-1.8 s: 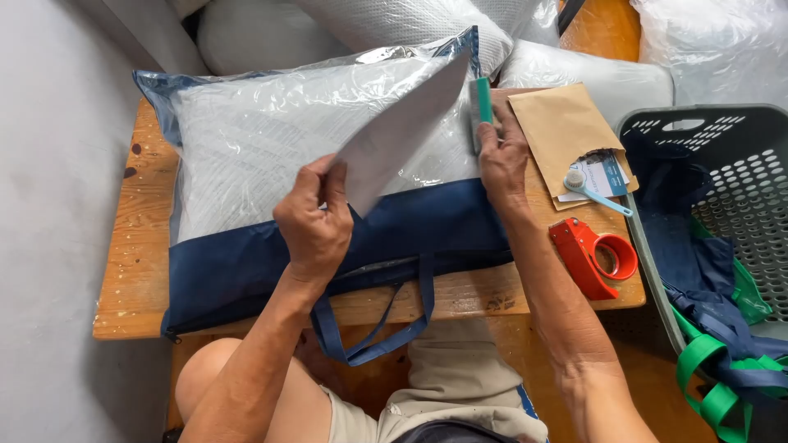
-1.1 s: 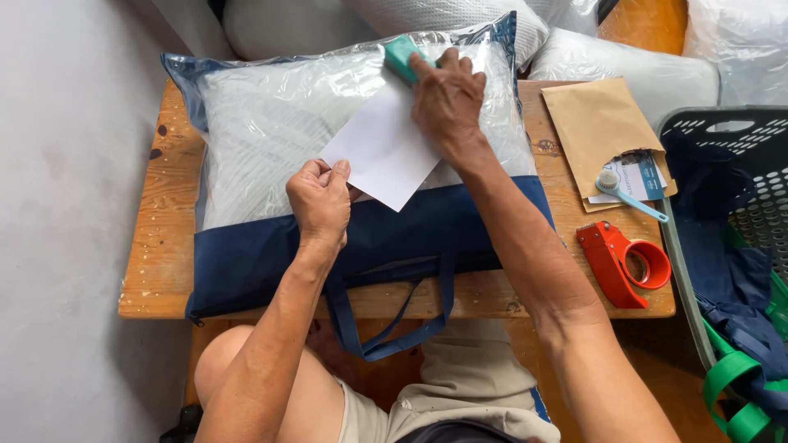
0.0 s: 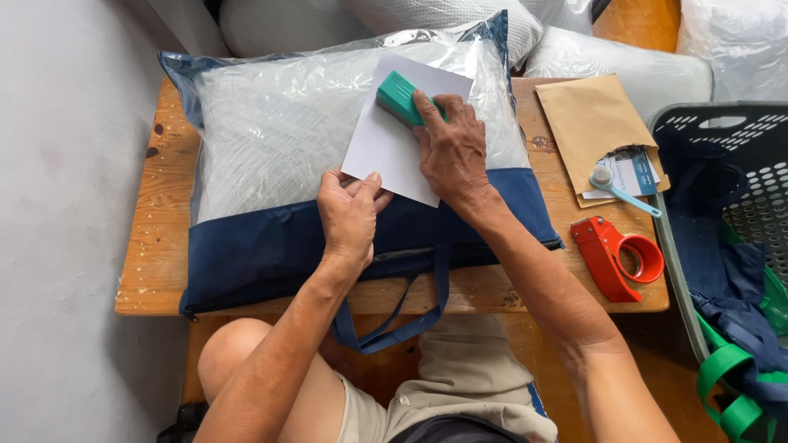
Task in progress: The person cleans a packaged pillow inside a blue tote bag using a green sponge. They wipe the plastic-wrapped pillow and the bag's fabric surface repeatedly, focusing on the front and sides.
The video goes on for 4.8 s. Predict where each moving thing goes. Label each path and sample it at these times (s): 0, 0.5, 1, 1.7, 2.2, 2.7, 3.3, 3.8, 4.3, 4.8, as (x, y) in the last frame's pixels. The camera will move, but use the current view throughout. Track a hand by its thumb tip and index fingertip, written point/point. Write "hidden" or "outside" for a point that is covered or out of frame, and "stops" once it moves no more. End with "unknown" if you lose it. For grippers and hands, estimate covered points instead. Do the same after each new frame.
green cleaning brush: (406, 101) (361, 132) (385, 204) (357, 123) (398, 157) (628, 133) (629, 147) stops
QOZY paper label card: (404, 129) (397, 131) (408, 123) (403, 145) (402, 146) (398, 154) (548, 290) (515, 312) (528, 348) (502, 328)
left hand: (376, 172)/(358, 166) (318, 154)/(345, 149) (348, 160)/(349, 159) (357, 171)/(361, 169) (352, 173)/(355, 171) (365, 181)/(354, 176) (491, 312)/(500, 308) (481, 295)/(475, 301) (458, 291)/(451, 254) (486, 311)/(499, 293)
right hand: (420, 127)/(416, 92) (377, 159)/(369, 127) (411, 204)/(385, 195) (371, 151)/(357, 116) (405, 187)/(399, 153) (624, 145)/(640, 128) (611, 256)/(548, 231) (632, 327)/(547, 308) (540, 344)/(536, 330) (510, 340)/(515, 320)

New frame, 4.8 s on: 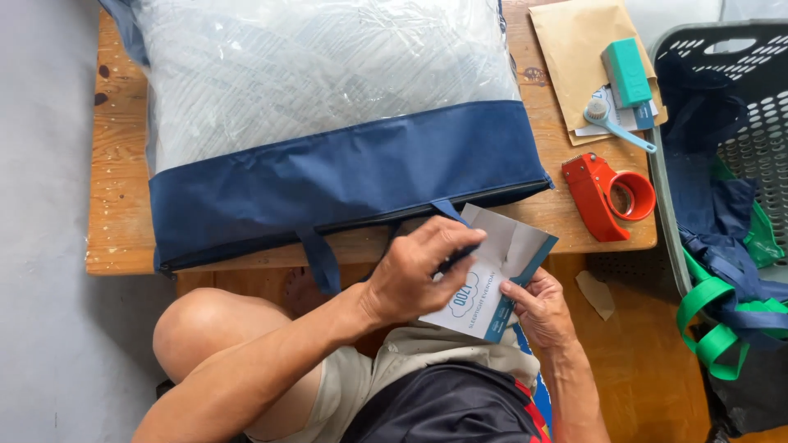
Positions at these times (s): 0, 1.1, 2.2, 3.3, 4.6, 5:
QOZY paper label card: (490, 273) (320, 91) (337, 56) stops
pillow in a clear and blue tote bag: (335, 98) (300, 119) (313, 117) (332, 117) (346, 107) (343, 106)
left hand: (472, 255)/(486, 235) (484, 354)/(516, 355) (469, 368)/(508, 371) (385, 326)/(401, 315) (150, 234)/(151, 219) (145, 223)/(155, 207)
right hand: (499, 285)/(504, 265) (385, 174)/(392, 159) (378, 199)/(369, 188) (331, 215)/(322, 152) (164, 255)/(182, 252) (222, 250)/(236, 250)

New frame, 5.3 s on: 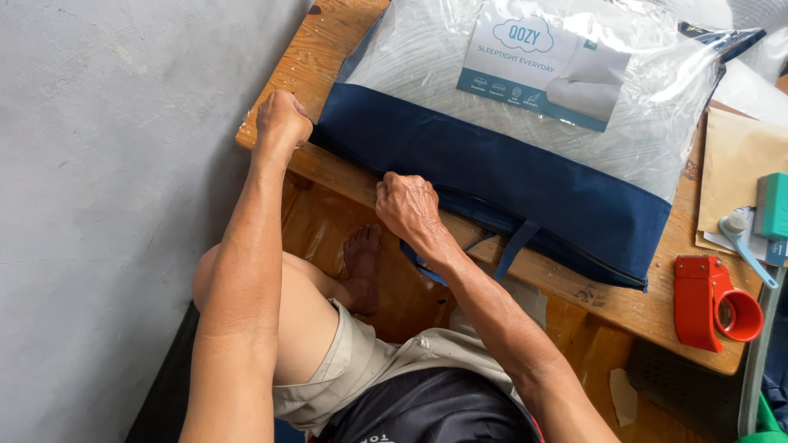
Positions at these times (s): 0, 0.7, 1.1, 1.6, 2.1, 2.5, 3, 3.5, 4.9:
left hand: (299, 124)/(307, 119) (349, 143)/(328, 145) (412, 165)/(401, 178) (406, 169)/(403, 179) (401, 169)/(398, 176) (402, 163)/(397, 174) (440, 165)/(409, 168) (526, 200)/(502, 208) (510, 208)/(499, 217)
right hand: (380, 187)/(387, 195) (447, 202)/(438, 197) (431, 191)/(419, 187) (424, 184)/(433, 182) (440, 191)/(441, 193) (507, 221)/(506, 224) (561, 242)/(555, 236) (528, 227)/(531, 222) (601, 261)/(597, 264)

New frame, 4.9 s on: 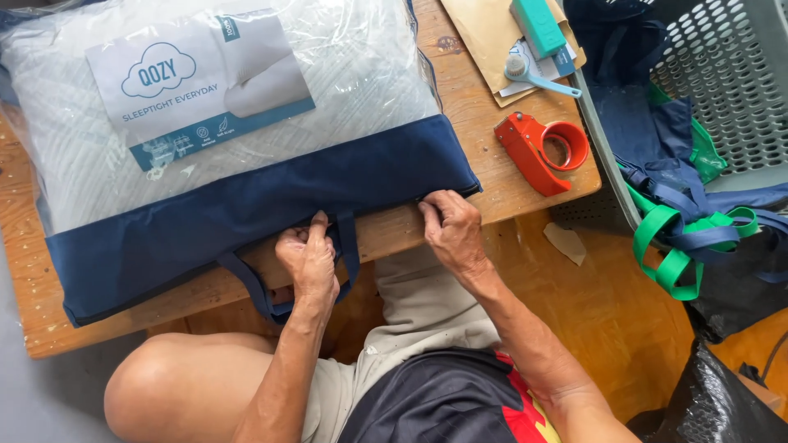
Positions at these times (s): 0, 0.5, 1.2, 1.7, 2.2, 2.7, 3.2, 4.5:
left hand: (322, 215)/(320, 229) (319, 214)/(315, 231) (378, 256)/(386, 225) (380, 261)/(385, 228) (399, 258)/(392, 225) (369, 246)/(366, 265) (104, 176)/(114, 183) (69, 236)/(85, 250)
right hand: (425, 201)/(423, 206) (476, 190)/(478, 189) (400, 259)/(409, 247) (430, 239)/(430, 242) (410, 253)/(410, 253) (426, 244)/(415, 239) (452, 233)/(449, 238) (460, 169)/(457, 167)

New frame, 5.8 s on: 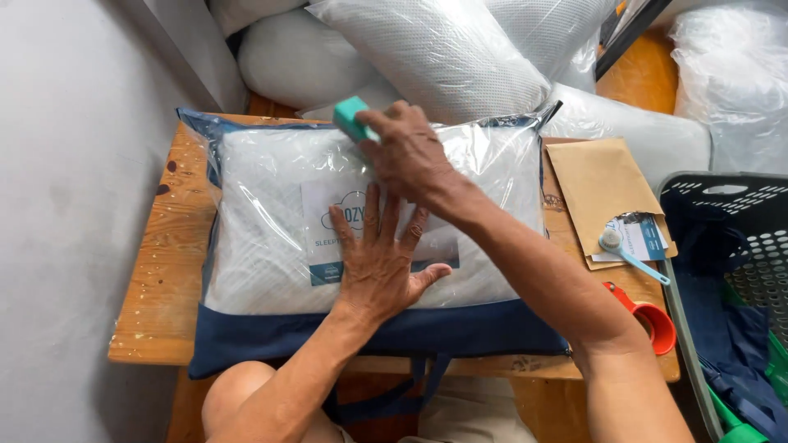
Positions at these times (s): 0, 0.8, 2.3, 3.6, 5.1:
green cleaning brush: (358, 123) (367, 129) (542, 166) (517, 148) (517, 152)
left hand: (452, 271)/(427, 200) (450, 277)/(429, 212) (455, 270)/(434, 196) (460, 262)/(433, 191) (432, 246)/(340, 170)
right hand: (360, 144)/(355, 122) (375, 144)/(367, 136) (546, 181)/(550, 159) (518, 161)/(524, 138) (518, 166)/(525, 144)

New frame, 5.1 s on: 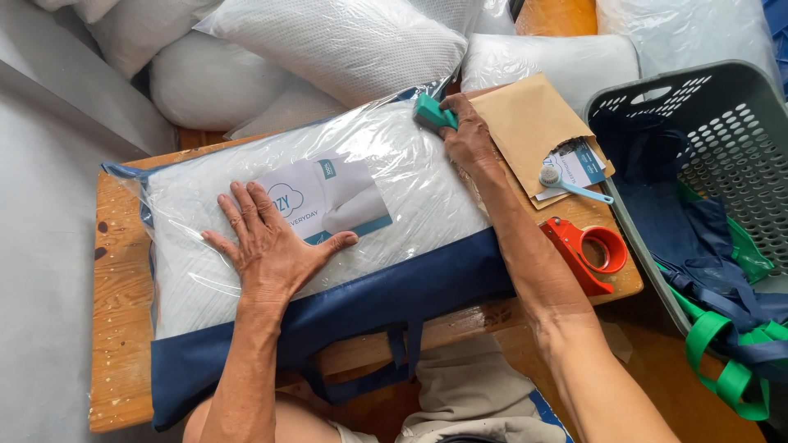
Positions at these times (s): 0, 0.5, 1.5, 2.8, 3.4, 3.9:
green cleaning brush: (436, 116) (460, 95) (476, 143) (309, 234) (478, 203) (493, 223)
left hand: (359, 234)/(250, 185) (347, 242)/(262, 171) (344, 258)/(260, 178) (278, 247)/(262, 185) (325, 253)/(265, 181) (327, 250)/(268, 180)
right hand: (442, 129)/(440, 106) (458, 111)/(471, 90) (473, 151)/(481, 139) (307, 265)/(295, 226) (480, 214)/(479, 196) (497, 231)/(490, 211)

